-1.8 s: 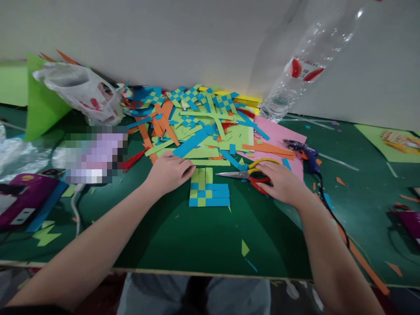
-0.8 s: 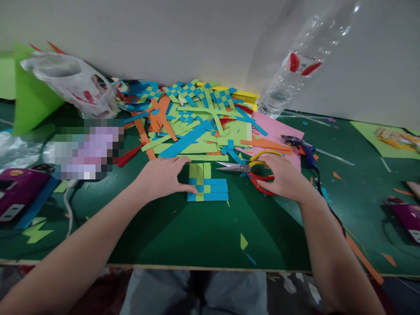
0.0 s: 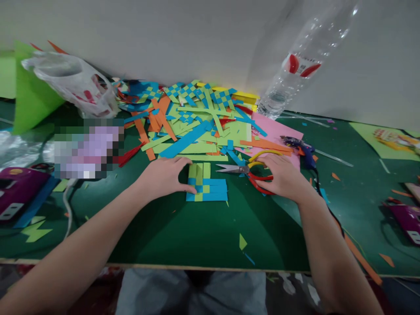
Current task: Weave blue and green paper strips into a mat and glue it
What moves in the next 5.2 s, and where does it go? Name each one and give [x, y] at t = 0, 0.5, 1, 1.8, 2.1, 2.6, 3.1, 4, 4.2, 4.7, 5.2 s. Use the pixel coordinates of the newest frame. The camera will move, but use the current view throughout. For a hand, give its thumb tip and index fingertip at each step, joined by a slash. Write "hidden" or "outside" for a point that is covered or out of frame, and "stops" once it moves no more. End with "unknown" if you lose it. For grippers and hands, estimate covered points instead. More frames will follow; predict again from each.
red and yellow scissors: [251, 171] [252, 170] [256, 168] [248, 174] [252, 168] [269, 150] [259, 159] [254, 164] stops
left hand: [196, 191]/[188, 164] [197, 190]/[188, 170] [195, 190]/[178, 181] [193, 187]/[176, 180] [193, 187]/[172, 182] [192, 189]/[171, 181] [190, 170]/[179, 174] [196, 183]/[189, 183] [197, 191]/[187, 190] [199, 203]/[188, 194] [201, 206]/[199, 195]
right hand: [256, 179]/[253, 164] [257, 178]/[255, 162] [262, 174]/[259, 162] [252, 181]/[248, 168] [257, 176]/[254, 163] [269, 161]/[274, 150] [262, 167]/[266, 156] [268, 162]/[269, 161] [267, 162]/[266, 161] [230, 192]/[232, 183] [218, 202]/[221, 191]

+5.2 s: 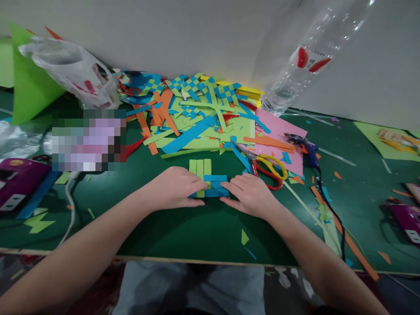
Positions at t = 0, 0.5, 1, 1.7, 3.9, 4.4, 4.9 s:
dark blue hot glue gun: [305, 144] [305, 144] [305, 144] [305, 144] [238, 162] stops
left hand: [204, 202]/[202, 191] [203, 199]/[195, 191] [202, 183]/[193, 180] [199, 181]/[203, 180] unknown
right hand: [221, 198]/[224, 187] [227, 188]/[227, 181] [216, 206]/[210, 183] [277, 152]/[275, 144] [247, 174]/[248, 158] [250, 174]/[248, 159] [252, 173]/[250, 158]

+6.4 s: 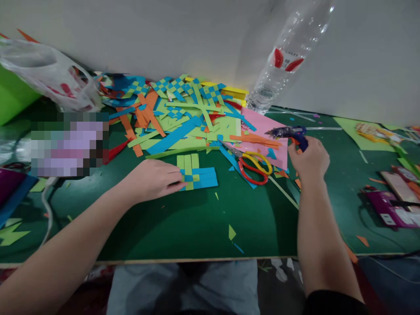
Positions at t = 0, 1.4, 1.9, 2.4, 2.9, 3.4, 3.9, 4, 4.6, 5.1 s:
red and yellow scissors: [246, 159] [243, 157] [247, 152] [231, 176] [237, 178] [237, 179] [244, 174] [244, 176] stops
dark blue hot glue gun: [293, 135] [288, 142] stops
right hand: [292, 145]/[301, 138] [248, 168]/[251, 162] [255, 164]/[260, 154] [242, 185]/[239, 171] [247, 184]/[245, 175] [248, 184]/[245, 175] [255, 182]/[253, 171] [255, 182]/[252, 171] [254, 183]/[252, 173] [252, 184]/[251, 174]

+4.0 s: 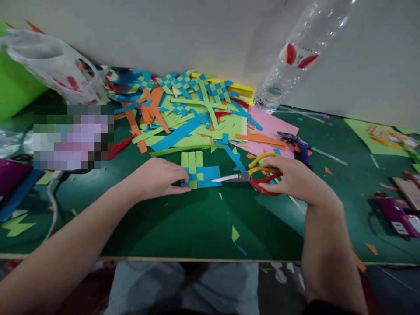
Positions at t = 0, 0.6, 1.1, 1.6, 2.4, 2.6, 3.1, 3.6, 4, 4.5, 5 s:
blue and green woven paper mat: [197, 174] [197, 174] [196, 172] [196, 168] [202, 161] [192, 158] [195, 172] stops
red and yellow scissors: [251, 177] [250, 177] [248, 178] [254, 159] stops
left hand: [190, 188]/[182, 183] [190, 188]/[182, 183] [190, 189]/[183, 183] [188, 180]/[186, 181] [179, 164]/[181, 164] [172, 148]/[172, 151] [181, 160]/[185, 157] [187, 169]/[188, 161] [196, 180]/[195, 179] [189, 177]/[192, 167] [190, 177]/[195, 166]
right hand: [260, 184]/[258, 171] [259, 184]/[257, 174] [258, 185]/[256, 175] [257, 165]/[263, 154] [240, 175]/[240, 154] [252, 166]/[256, 145] [248, 162]/[247, 149] [296, 142]/[296, 136] [230, 180]/[230, 176] [203, 199]/[205, 184] [201, 197]/[202, 186]

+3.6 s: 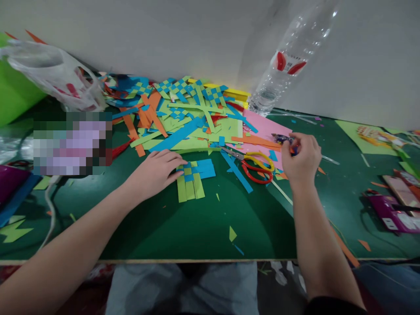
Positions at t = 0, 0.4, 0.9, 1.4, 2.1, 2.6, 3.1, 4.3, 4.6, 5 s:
left hand: [184, 171]/[186, 164] [193, 181]/[192, 181] [187, 179]/[189, 169] [188, 179]/[192, 168] [190, 180]/[195, 168] [197, 182]/[197, 182] [189, 173]/[188, 175] [191, 172]/[191, 171] [188, 166]/[190, 166] [186, 164]/[188, 165]
right hand: [288, 143]/[288, 137] [226, 181]/[226, 177] [201, 200]/[202, 185] [199, 198]/[200, 187] [205, 188]/[207, 192] [203, 191]/[203, 184] [197, 210]/[198, 191] [224, 181]/[219, 170] [294, 141]/[303, 132] [297, 151]/[297, 154]

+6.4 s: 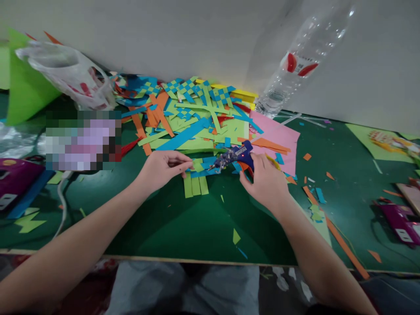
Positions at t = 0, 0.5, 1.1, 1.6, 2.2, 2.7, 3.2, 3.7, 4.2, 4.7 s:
dark blue hot glue gun: [238, 155] [233, 158] [232, 158] [232, 156] [231, 158] [230, 158] [246, 150] [301, 130] [316, 142] [300, 145]
left hand: [192, 164]/[191, 166] [193, 163]/[190, 165] [192, 164]/[190, 165] [194, 165]/[192, 166] [194, 164]/[191, 166] [193, 164]/[192, 165] [193, 165]/[192, 166] [200, 182]/[200, 185] [197, 186]/[199, 187] [196, 191]/[196, 192]
right hand: [243, 170]/[248, 154] [240, 173]/[243, 157] [240, 172]/[244, 155] [241, 170]/[245, 155] [241, 171]/[244, 156] [242, 172]/[243, 156] [253, 165]/[259, 148] [294, 147]/[309, 137] [307, 149]/[320, 152] [291, 148]/[297, 147]

